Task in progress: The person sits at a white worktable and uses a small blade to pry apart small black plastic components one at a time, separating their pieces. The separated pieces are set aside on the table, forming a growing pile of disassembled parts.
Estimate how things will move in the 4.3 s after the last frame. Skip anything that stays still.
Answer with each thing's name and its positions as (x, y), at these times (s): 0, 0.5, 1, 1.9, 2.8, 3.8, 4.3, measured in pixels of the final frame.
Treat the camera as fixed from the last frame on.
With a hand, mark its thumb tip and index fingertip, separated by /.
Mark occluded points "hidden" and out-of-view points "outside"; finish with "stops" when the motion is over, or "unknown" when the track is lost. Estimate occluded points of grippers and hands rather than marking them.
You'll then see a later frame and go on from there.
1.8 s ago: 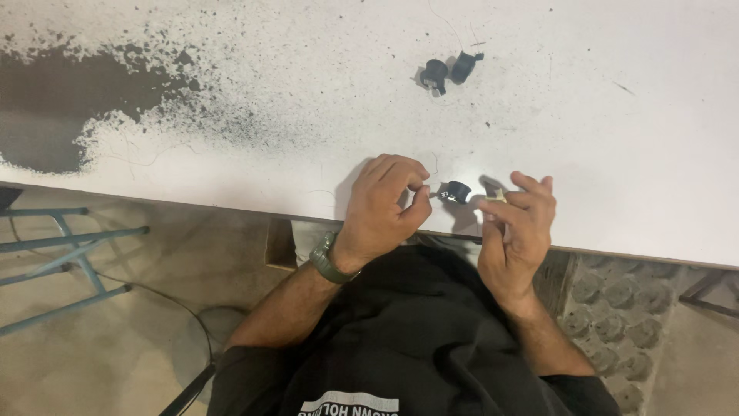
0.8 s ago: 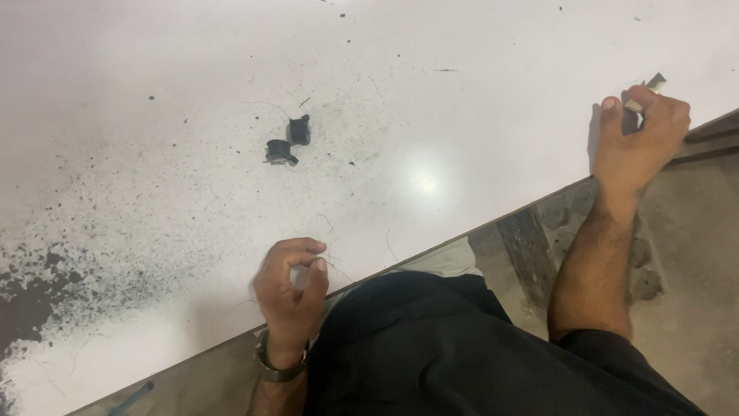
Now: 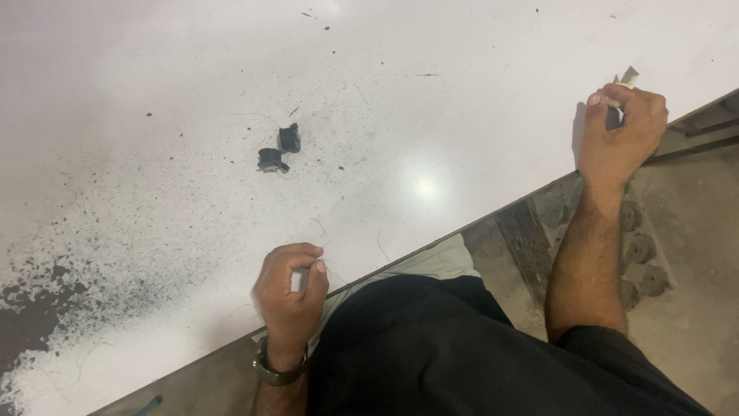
small blade with pale yellow taped grip: (624, 84) (611, 80) (327, 217) (446, 120) (433, 137) stops
left hand: (317, 258)/(315, 261) (286, 298)/(278, 297) (241, 307)/(240, 305) (215, 289)/(169, 276) (330, 286)/(315, 269) (377, 308)/(369, 254) (297, 282)/(346, 311)
right hand: (599, 106)/(604, 95) (580, 108)/(591, 89) (337, 285)/(334, 226) (447, 164)/(449, 134) (438, 176)/(457, 134) (328, 303)/(301, 270) (329, 291)/(304, 284)

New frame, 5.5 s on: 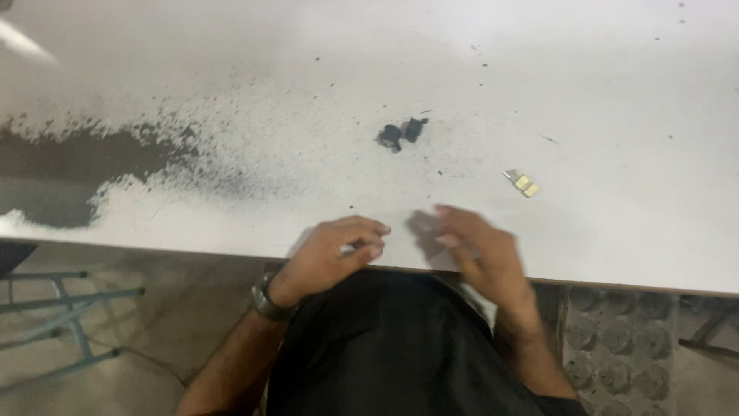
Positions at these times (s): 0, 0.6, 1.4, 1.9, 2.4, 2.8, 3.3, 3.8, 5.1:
small blade with pale yellow taped grip: (522, 183) (516, 191) (437, 200) (436, 210) (437, 235) (429, 240) stops
small black plastic spool component: (390, 136) (385, 151) (427, 217) (420, 221) stops
left hand: (378, 251)/(379, 245) (380, 163)/(385, 147) (411, 235)/(404, 194) (404, 235)/(407, 221) (407, 234)/(402, 222) (406, 234)/(405, 222) (411, 239)/(410, 229) (403, 235)/(403, 225) (399, 232)/(405, 226)
right hand: (442, 233)/(434, 221) (518, 199)/(530, 190) (421, 229)/(434, 207) (415, 233)/(432, 214) (433, 241)/(445, 228) (423, 244)/(428, 234) (421, 242)/(426, 235) (426, 244)/(431, 238) (420, 242)/(421, 238)

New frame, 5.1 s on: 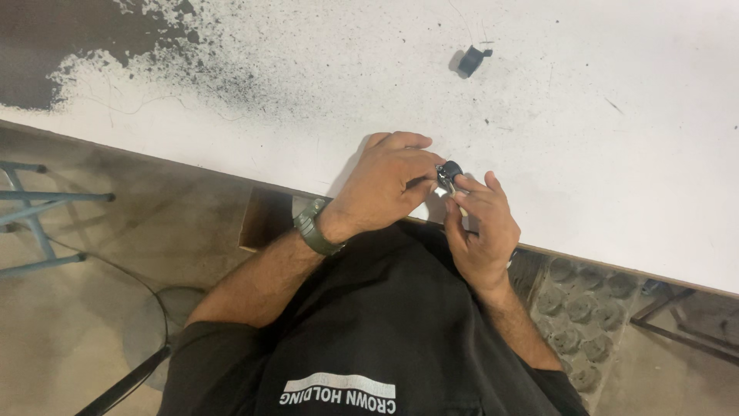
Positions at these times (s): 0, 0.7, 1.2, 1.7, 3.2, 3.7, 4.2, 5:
small blade with pale yellow taped grip: (457, 201) (492, 170) (476, 162) (469, 173) (472, 169) (468, 167) (461, 171) (479, 163)
small black plastic spool component: (449, 174) (469, 179) (501, 184) (503, 202) (504, 193) (501, 193) (488, 200) (502, 189)
left hand: (432, 184)/(440, 178) (425, 178)/(422, 167) (452, 203)/(448, 171) (439, 186)/(436, 179) (437, 187)/(435, 181) (441, 200)/(444, 191) (434, 181)/(432, 174) (432, 184)/(430, 178)
right hand: (451, 199)/(458, 195) (493, 197)/(485, 185) (449, 199)/(465, 170) (446, 206)/(461, 183) (443, 202)/(465, 181) (447, 204)/(461, 179) (443, 211)/(450, 183) (452, 196)/(472, 175)

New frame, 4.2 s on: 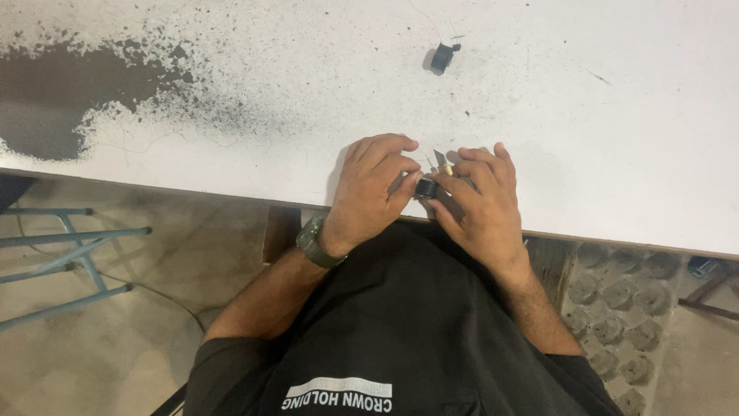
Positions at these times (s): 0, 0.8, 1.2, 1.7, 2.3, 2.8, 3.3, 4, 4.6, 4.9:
small blade with pale yellow taped grip: (445, 165) (461, 155) (486, 171) (445, 194) (446, 196) (452, 187) (457, 178) (461, 175) (442, 162) (445, 156)
small black plastic spool component: (425, 188) (441, 173) (443, 173) (440, 170) (441, 172) (448, 167) (528, 49) stops
small black plastic spool component: (442, 58) (442, 58) (442, 58) (442, 58) (442, 58) (442, 58) (442, 58) (452, 74) (430, 143) (419, 176)
left hand: (416, 178)/(414, 171) (416, 181)/(413, 175) (427, 186)/(417, 176) (422, 185)/(417, 181) (423, 189)/(420, 181) (411, 171)/(406, 172) (409, 163)/(401, 166) (468, 74)/(463, 60) (405, 172)/(400, 165) (414, 189)/(414, 180)
right hand: (433, 205)/(435, 177) (440, 190)/(456, 167) (471, 187)/(477, 179) (441, 196)/(443, 183) (445, 193)/(444, 184) (438, 215)/(439, 215) (458, 188)/(462, 179) (465, 196)/(454, 190) (421, 201)/(431, 175) (423, 197)/(432, 166)

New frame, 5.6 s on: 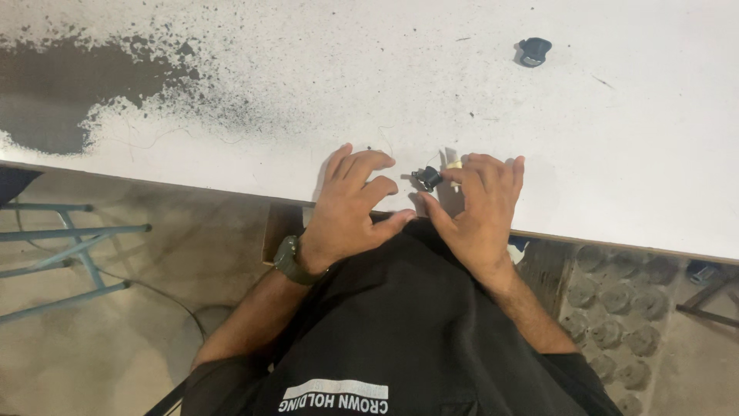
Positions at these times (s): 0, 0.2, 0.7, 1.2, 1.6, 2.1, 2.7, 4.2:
small blade with pale yellow taped grip: (454, 163) (465, 173) (443, 195) (443, 202) (442, 205) (441, 204) (443, 208) (435, 201)
left hand: (406, 215)/(390, 194) (428, 213)/(411, 189) (418, 193)/(413, 184) (415, 193)/(412, 185) (413, 192)/(412, 184) (424, 195)/(424, 188) (413, 192)/(412, 186) (408, 196)/(412, 187)
right hand: (427, 199)/(447, 175) (445, 193)/(451, 181) (439, 200)/(447, 190) (438, 201)/(445, 195) (438, 203)/(441, 198) (436, 206)/(441, 199) (436, 203)/(441, 196) (433, 206)/(438, 207)

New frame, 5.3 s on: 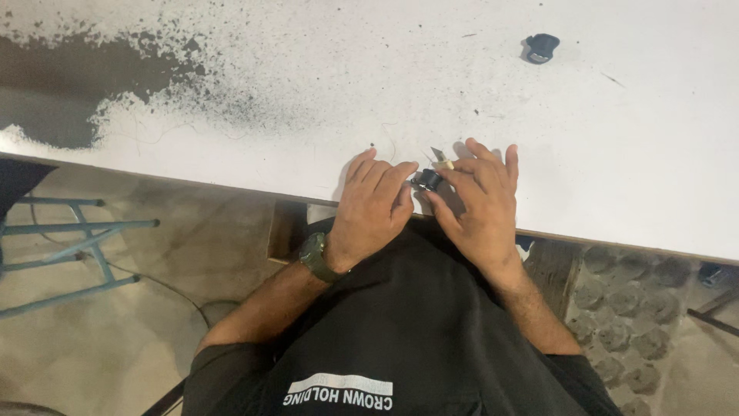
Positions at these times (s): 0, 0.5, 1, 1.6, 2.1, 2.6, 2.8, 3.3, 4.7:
small blade with pale yellow taped grip: (443, 161) (442, 166) (442, 168) (443, 169) (443, 165) (468, 170) (451, 196) (448, 209) (470, 180)
small black plastic spool component: (428, 179) (428, 185) (429, 186) (428, 186) (429, 183) (429, 181) (435, 183) (436, 184) (446, 166)
left hand: (405, 190)/(413, 165) (409, 188)/(407, 179) (419, 197)/(419, 192) (405, 182)/(402, 178) (404, 189)/(404, 181) (416, 190)/(408, 182) (421, 194)/(411, 191) (423, 199)/(416, 196) (423, 186)/(421, 178)
right hand: (429, 197)/(438, 171) (426, 201)/(439, 177) (429, 201)/(440, 177) (429, 201)/(441, 179) (428, 198)/(442, 176) (457, 189)/(465, 182) (445, 205)/(459, 192) (440, 208)/(448, 200) (475, 190)/(485, 181)

